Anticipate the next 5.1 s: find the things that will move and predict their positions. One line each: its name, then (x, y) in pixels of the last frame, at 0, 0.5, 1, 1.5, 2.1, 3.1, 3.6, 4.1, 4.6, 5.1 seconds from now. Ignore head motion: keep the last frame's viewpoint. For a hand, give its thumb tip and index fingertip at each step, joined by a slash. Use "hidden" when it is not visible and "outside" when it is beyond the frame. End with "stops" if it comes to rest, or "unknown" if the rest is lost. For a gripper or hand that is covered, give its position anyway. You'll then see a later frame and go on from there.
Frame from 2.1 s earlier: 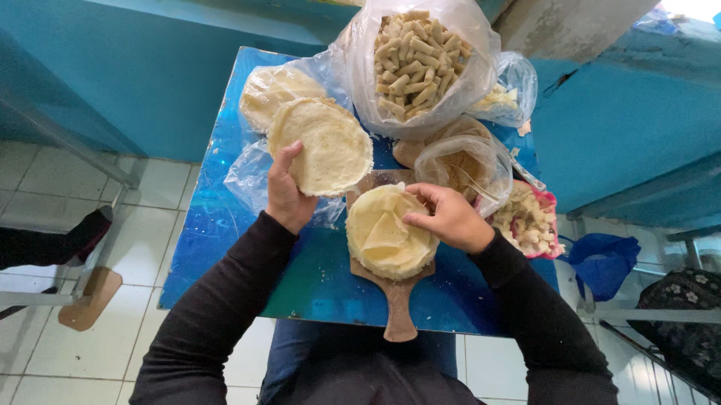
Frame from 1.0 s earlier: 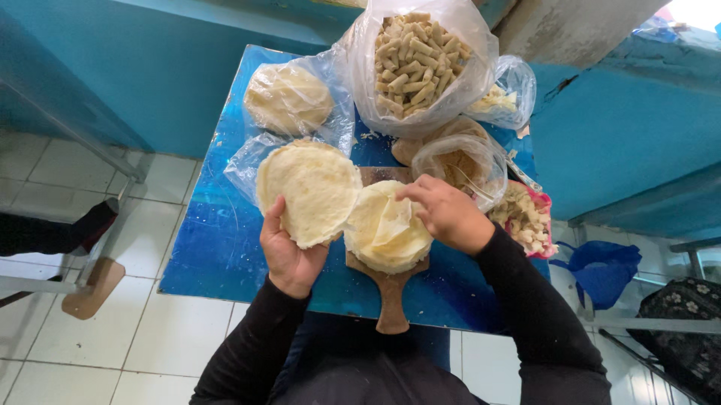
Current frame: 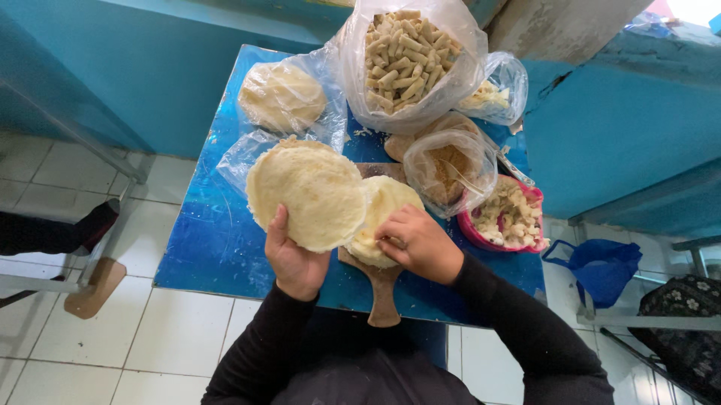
thin stack of round pastry wrappers: (306, 195) (309, 193) (356, 203) (352, 208) (360, 225) (287, 243) (287, 240) (297, 233) (264, 217) (339, 201)
single round pastry wrapper: hidden hidden hidden hidden (361, 231) (392, 178) (364, 216) (363, 214) (365, 202) (365, 202)
left hand: (278, 208)/(297, 180) (282, 210)/(300, 180) (323, 216)/(340, 191) (321, 220)/(342, 197) (358, 242)/(364, 216) (258, 259)/(279, 228) (261, 255)/(277, 223) (269, 251)/(282, 218) (249, 244)/(259, 206) (308, 226)/(339, 201)
right hand: (379, 247)/(379, 241) (387, 257)/(380, 242) (365, 248)/(365, 229) (366, 233)/(364, 223) (372, 221)/(382, 209) (412, 159)/(414, 158) (393, 204)/(387, 183) (387, 202)/(381, 182) (353, 206)/(351, 199) (352, 255)/(353, 240)

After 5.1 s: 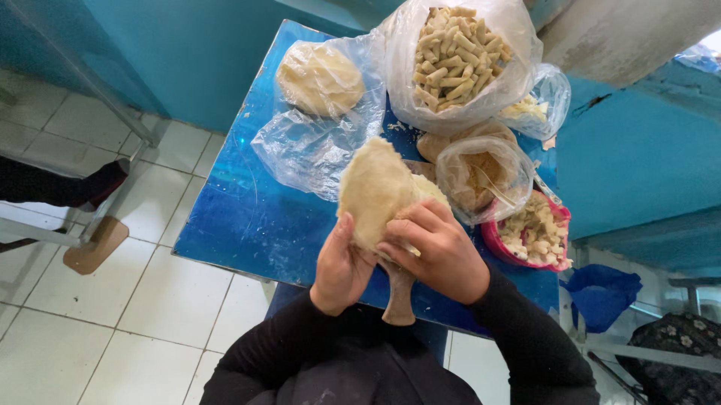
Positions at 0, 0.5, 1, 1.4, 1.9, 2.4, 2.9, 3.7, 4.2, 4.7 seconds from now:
thin stack of round pastry wrappers: (377, 194) (376, 200) (373, 204) (370, 207) (373, 208) (372, 208) (374, 210) (381, 218) (390, 264) (358, 277)
single round pastry wrapper: hidden hidden hidden hidden hidden hidden hidden (400, 243) (415, 279) (455, 270)
left hand: (342, 214)/(375, 193) (364, 235)/(382, 214) (362, 241)/(377, 215) (364, 245)/(379, 227) (368, 251)/(380, 227) (358, 238)/(365, 206) (353, 232)/(368, 201) (389, 270)/(390, 223) (378, 294)/(396, 250) (325, 284)/(347, 249)
right hand: (385, 250)/(390, 235) (388, 243)/(391, 230) (387, 246)/(384, 231) (381, 251)/(384, 235) (387, 246)/(386, 235) (397, 250)/(397, 238) (412, 258)/(408, 247) (412, 236)/(412, 231) (408, 262)/(415, 247) (472, 226)/(456, 223)

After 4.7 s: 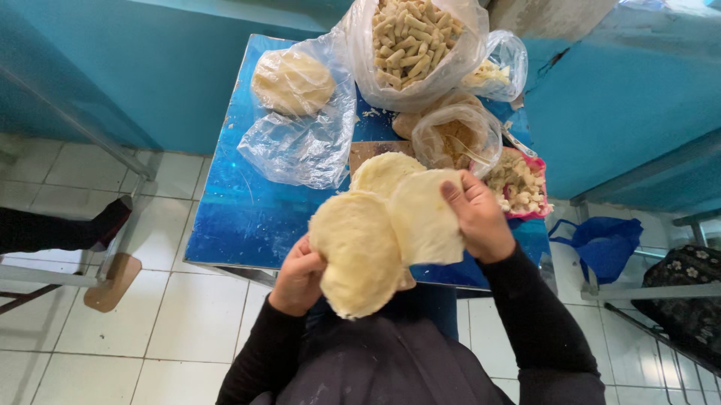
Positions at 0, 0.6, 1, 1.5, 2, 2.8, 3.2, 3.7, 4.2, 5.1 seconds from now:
thin stack of round pastry wrappers: (356, 251) (299, 218) (298, 217) (324, 213) (371, 201) (384, 204) (383, 207) (384, 207) (373, 219) (333, 213)
single round pastry wrapper: (428, 216) (390, 196) (390, 193) (404, 191) stops
single round pastry wrapper: hidden hidden hidden hidden hidden hidden hidden hidden (395, 221) (433, 203)
left hand: (327, 262)/(342, 228) (276, 247)/(278, 212) (277, 246)/(279, 209) (304, 246)/(309, 206) (371, 239)/(369, 207) (387, 252)/(372, 213) (379, 248)/(373, 216) (390, 249)/(380, 216) (385, 239)/(370, 211) (288, 210)/(321, 190)
right hand: (447, 184)/(434, 185) (393, 167)/(388, 157) (415, 178)/(401, 147) (414, 180)/(414, 162) (386, 251)/(391, 238) (401, 247)/(405, 235) (397, 247)/(403, 234) (400, 246)/(402, 235) (410, 224)/(405, 211) (482, 169)/(473, 175)

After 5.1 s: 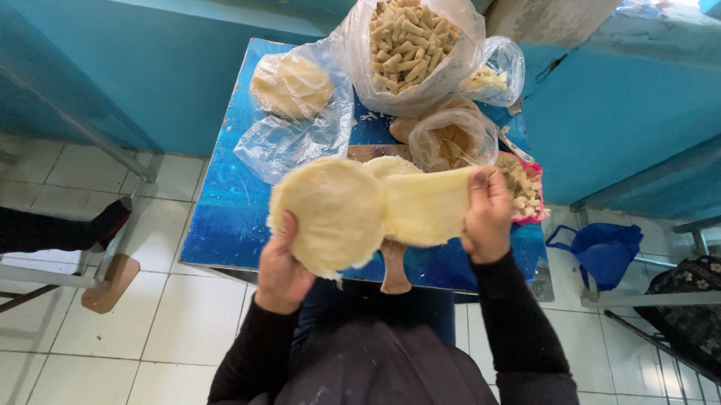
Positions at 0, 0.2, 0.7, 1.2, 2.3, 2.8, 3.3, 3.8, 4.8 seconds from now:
thin stack of round pastry wrappers: (328, 215) (281, 179) (320, 100) (331, 111) (362, 139) (371, 142) (365, 141) (373, 146) (345, 121)
single round pastry wrapper: (428, 206) (465, 184) (382, 188) (381, 179) (364, 158) stops
single round pastry wrapper: hidden hidden hidden hidden hidden hidden (374, 160) (379, 145) (433, 124)
left hand: (283, 211)/(317, 192) (235, 188)/(266, 163) (284, 94)/(312, 80) (294, 105)/(321, 93) (347, 161)/(372, 150) (367, 192)/(386, 176) (351, 166)/(370, 157) (371, 180)/(378, 159) (305, 121)/(330, 107)
right hand: (478, 173)/(468, 179) (487, 142)/(471, 148) (394, 172)/(391, 164) (406, 174)/(405, 154) (366, 181)/(368, 169) (374, 174)/(379, 163) (394, 153)/(391, 154) (373, 170)/(377, 159) (489, 104)/(492, 105)

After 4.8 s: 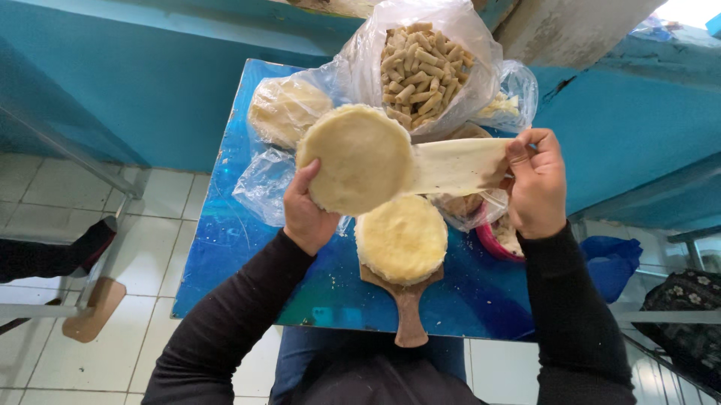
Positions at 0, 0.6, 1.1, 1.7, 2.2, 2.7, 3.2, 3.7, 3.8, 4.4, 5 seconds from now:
thin stack of round pastry wrappers: (356, 160) (333, 151) (341, 156) (346, 159) (370, 174) (379, 186) (382, 189) (384, 192) (383, 192) (384, 189) (389, 186)
single round pastry wrapper: (456, 165) (445, 224) (398, 229) (399, 228) (403, 240) stops
single round pastry wrapper: hidden hidden hidden hidden hidden hidden hidden hidden hidden (395, 215) (398, 198)
left hand: (313, 161)/(338, 144) (298, 155)/(316, 137) (307, 158)/(324, 141) (313, 160)/(332, 143) (339, 172)/(373, 163) (348, 181)/(388, 177) (367, 214)/(391, 186) (366, 221)/(392, 190) (366, 219)/(390, 189) (382, 234)/(395, 197) (386, 221)/(391, 194)
right hand: (516, 143)/(518, 144) (455, 176)/(456, 173) (416, 228)/(401, 180) (433, 254)/(430, 236) (413, 239)/(419, 228) (384, 236)/(382, 222) (392, 230)/(389, 222) (389, 237)/(387, 226) (392, 242)/(386, 228) (405, 204)/(407, 204) (400, 228)/(413, 196)

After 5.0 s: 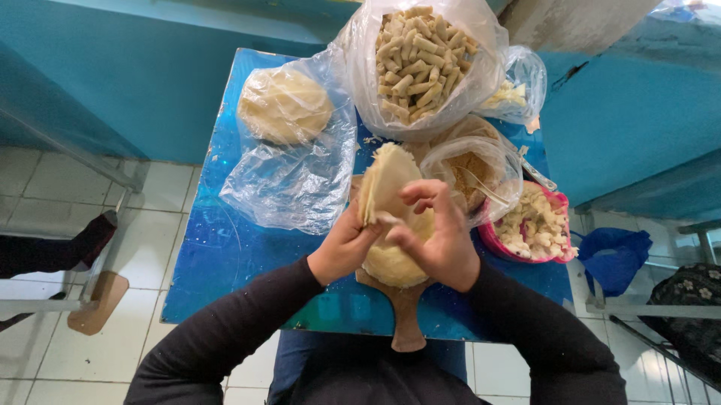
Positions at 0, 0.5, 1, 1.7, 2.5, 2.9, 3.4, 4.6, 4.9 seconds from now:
thin stack of round pastry wrappers: (385, 186) (368, 182) (383, 201) (380, 194) (322, 153) (309, 153) (326, 156) (359, 174) (367, 182)
single round pastry wrapper: (394, 198) (395, 200) (399, 215) (394, 225) (483, 169) (407, 235) (398, 237) (397, 253) (397, 253)
left hand: (382, 223)/(387, 194) (372, 206)/(383, 196) (386, 229)/(383, 189) (372, 206)/(387, 191) (281, 154)/(300, 137) (281, 155)/(299, 139) (297, 153)/(319, 138) (353, 199)/(371, 187) (374, 216)/(380, 202)
right hand: (395, 233)/(409, 198) (414, 200)/(426, 182) (400, 224)/(399, 208) (408, 206)/(404, 201) (535, 144)/(526, 145) (435, 194)/(420, 193) (413, 212)/(403, 190) (402, 178)/(397, 178) (372, 220)/(386, 188)

